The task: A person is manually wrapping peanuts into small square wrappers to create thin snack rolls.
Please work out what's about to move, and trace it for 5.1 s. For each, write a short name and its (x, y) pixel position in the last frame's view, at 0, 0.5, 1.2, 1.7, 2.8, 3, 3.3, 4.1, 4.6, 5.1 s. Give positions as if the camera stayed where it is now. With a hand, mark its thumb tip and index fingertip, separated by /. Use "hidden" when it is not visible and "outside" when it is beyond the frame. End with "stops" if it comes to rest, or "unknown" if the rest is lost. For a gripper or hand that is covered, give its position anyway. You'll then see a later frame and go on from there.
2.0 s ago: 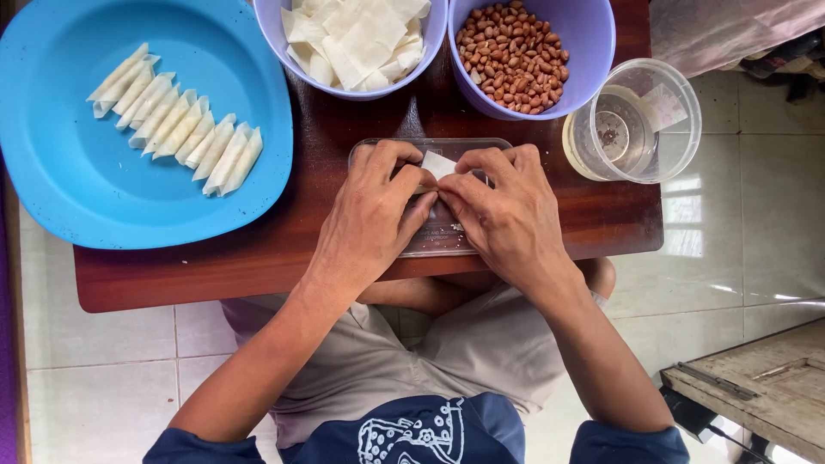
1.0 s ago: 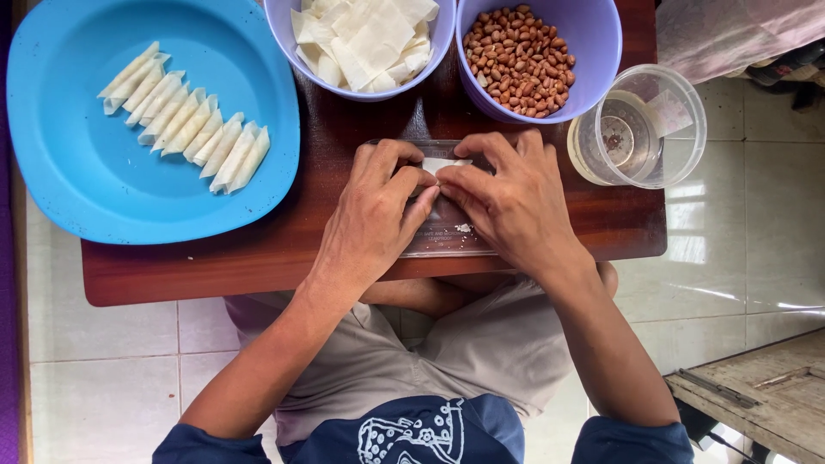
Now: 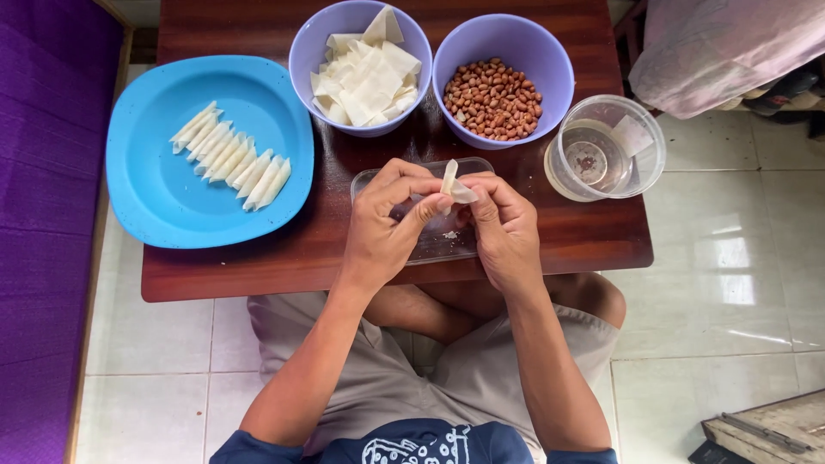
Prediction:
white wrapper rolled into a thin snack roll: (452, 184) (436, 190) (430, 198) (432, 200) (426, 216) (422, 216) (412, 214) (407, 204) stops
left hand: (448, 198)/(452, 187) (452, 209)/(442, 197) (450, 216)/(439, 203) (453, 220)/(441, 207) (456, 236)/(439, 204) (453, 233)/(442, 203) (411, 221)/(410, 208) (412, 212)/(411, 197) (419, 210)/(419, 203) (417, 211)/(417, 207)
right hand: (473, 187)/(452, 196) (455, 202)/(448, 198) (451, 197)/(445, 195) (450, 202)/(443, 199) (442, 223)/(439, 220) (438, 217)/(438, 217) (429, 218)/(431, 216) (421, 219)/(422, 194) (446, 202)/(449, 195) (422, 221)/(426, 197)

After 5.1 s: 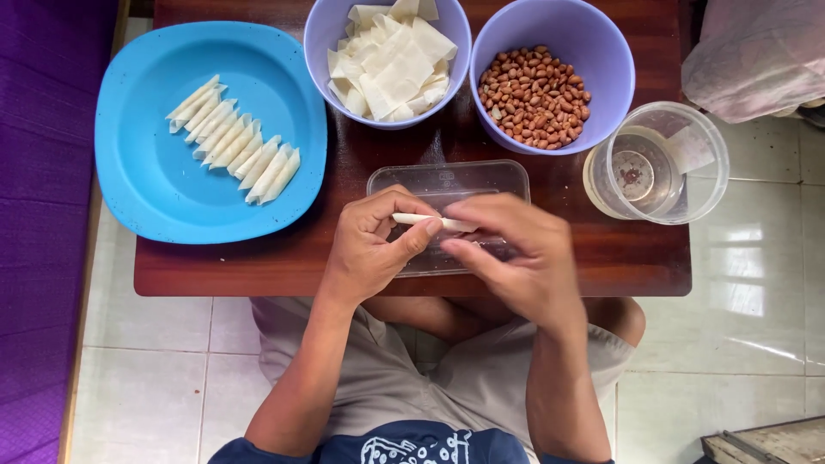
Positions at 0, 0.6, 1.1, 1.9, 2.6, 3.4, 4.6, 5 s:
white wrapper rolled into a thin snack roll: (436, 222) (437, 221) (443, 221) (449, 214) (453, 223) (451, 220) (446, 218) (444, 218)
left hand: (440, 227)/(439, 221) (442, 226)/(441, 220) (440, 225)/(441, 218) (425, 226)/(424, 217) (420, 231)/(420, 217) (446, 230)/(450, 203) (446, 226)/(446, 217) (447, 227)/(447, 217)
right hand: (446, 242)/(452, 216) (443, 232)/(439, 223) (439, 235)/(446, 206) (438, 227)/(443, 216) (436, 226)/(440, 215) (453, 225)/(459, 216) stops

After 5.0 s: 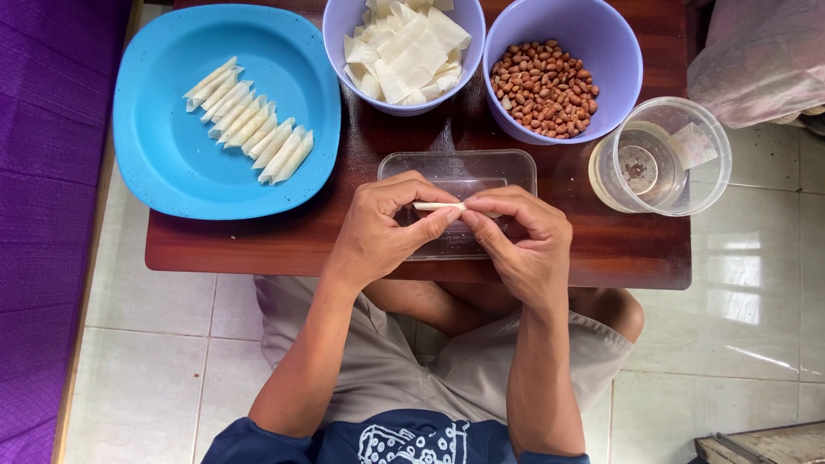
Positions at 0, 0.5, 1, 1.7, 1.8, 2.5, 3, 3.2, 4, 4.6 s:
white wrapper rolled into a thin snack roll: (456, 206) (434, 205) (242, 180) (191, 61) (194, 63) (192, 62) stops
left hand: (458, 216)/(458, 207) (431, 215)/(432, 205) (256, 189)/(253, 180) (179, 65)/(179, 59) (183, 61)/(185, 59) (177, 55)/(178, 56) (177, 47)/(184, 47) (254, 55)/(258, 56) (516, 36)/(526, 27) (540, 126)/(553, 67)
right hand: (461, 211)/(466, 207) (450, 214)/(454, 204) (285, 192)/(261, 174) (222, 44)/(211, 46) (222, 43)/(212, 46) (221, 38)/(204, 41) (279, 24)/(258, 7) (398, 5)/outside (523, 87)/(527, 44) (655, 71)/(623, 20)

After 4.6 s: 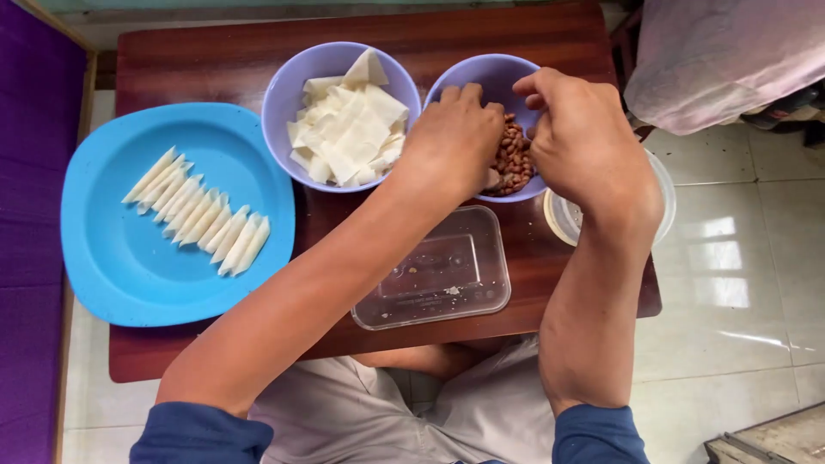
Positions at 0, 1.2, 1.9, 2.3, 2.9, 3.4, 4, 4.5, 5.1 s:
left hand: (482, 172)/(482, 123) (499, 117)/(539, 71) (457, 104)/(462, 91) (458, 103)/(462, 92) (459, 99)/(466, 95) (460, 107)/(462, 97) (464, 101)/(471, 97) (465, 100)/(472, 100) (465, 107)/(466, 103)
right hand: (558, 121)/(524, 84) (564, 108)/(540, 70) (499, 115)/(488, 101) (489, 116)/(491, 96) (497, 126)/(492, 117) (520, 114)/(516, 113) (502, 133)/(499, 140) (488, 154)/(489, 158) (523, 162)/(512, 163)

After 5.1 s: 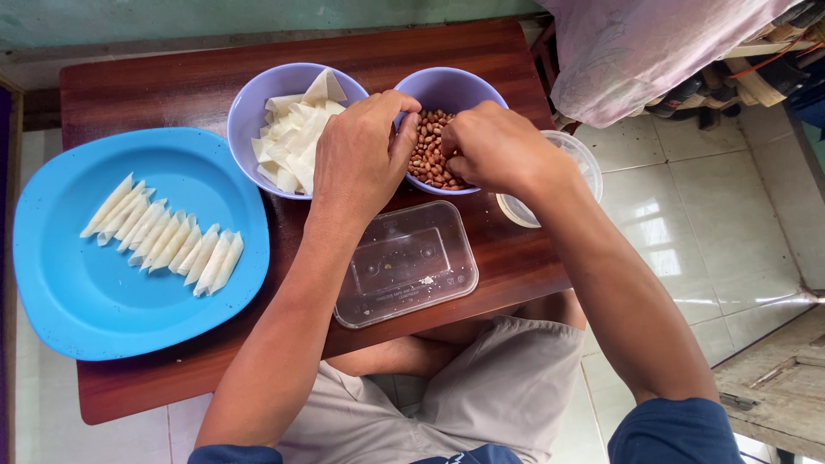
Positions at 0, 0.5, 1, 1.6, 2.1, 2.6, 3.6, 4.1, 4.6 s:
thin white square wrapper: (304, 150) (304, 150) (304, 150) (304, 150) (304, 150) (291, 153) (292, 101) (325, 107) (323, 102)
left hand: (408, 119)/(408, 115) (407, 118)/(408, 118) (407, 116)/(414, 120) (407, 122)/(408, 118) (237, 55)/(243, 48) (220, 73)/(227, 74) (289, 118)/(288, 95) (308, 125)/(300, 105) (287, 115)/(292, 108)
right hand: (469, 163)/(459, 165) (486, 175)/(470, 175) (457, 177)/(452, 176) (470, 132)/(441, 104) (416, 117)/(408, 102) (311, 145)/(303, 138) (336, 90)/(321, 75) (358, 96)/(348, 91) (358, 85)/(338, 77)

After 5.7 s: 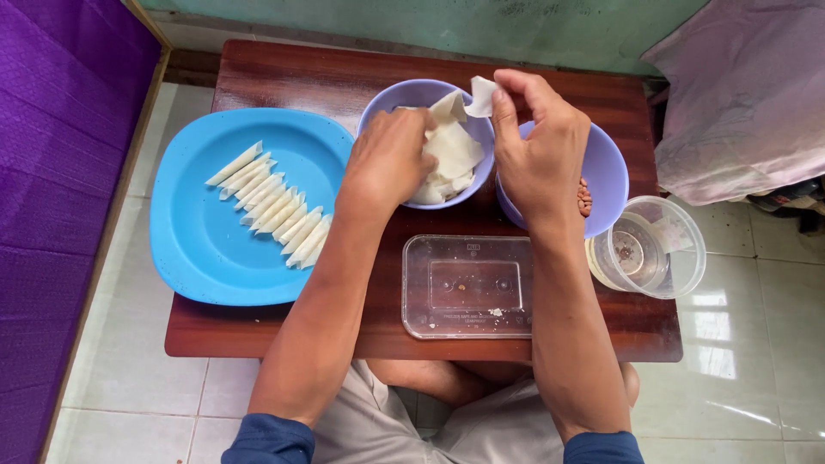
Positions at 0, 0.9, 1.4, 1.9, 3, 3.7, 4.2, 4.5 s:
thin white square wrapper: (482, 97) (477, 118) (457, 108) (489, 83) (463, 107) (472, 114) (492, 134) (494, 132)
left hand: (420, 163)/(427, 129) (474, 124)/(464, 86) (474, 96)/(461, 97) (454, 78)/(449, 102) (437, 115)/(435, 122) (463, 101)/(444, 119) (489, 129)/(488, 125) (489, 132)/(484, 129)
right hand: (496, 95)/(498, 76) (479, 107)/(486, 76) (450, 134)/(473, 73) (512, 90)/(532, 59) (479, 109)/(480, 72) (495, 98)/(487, 89) (504, 110)/(498, 106) (496, 125)/(510, 95)

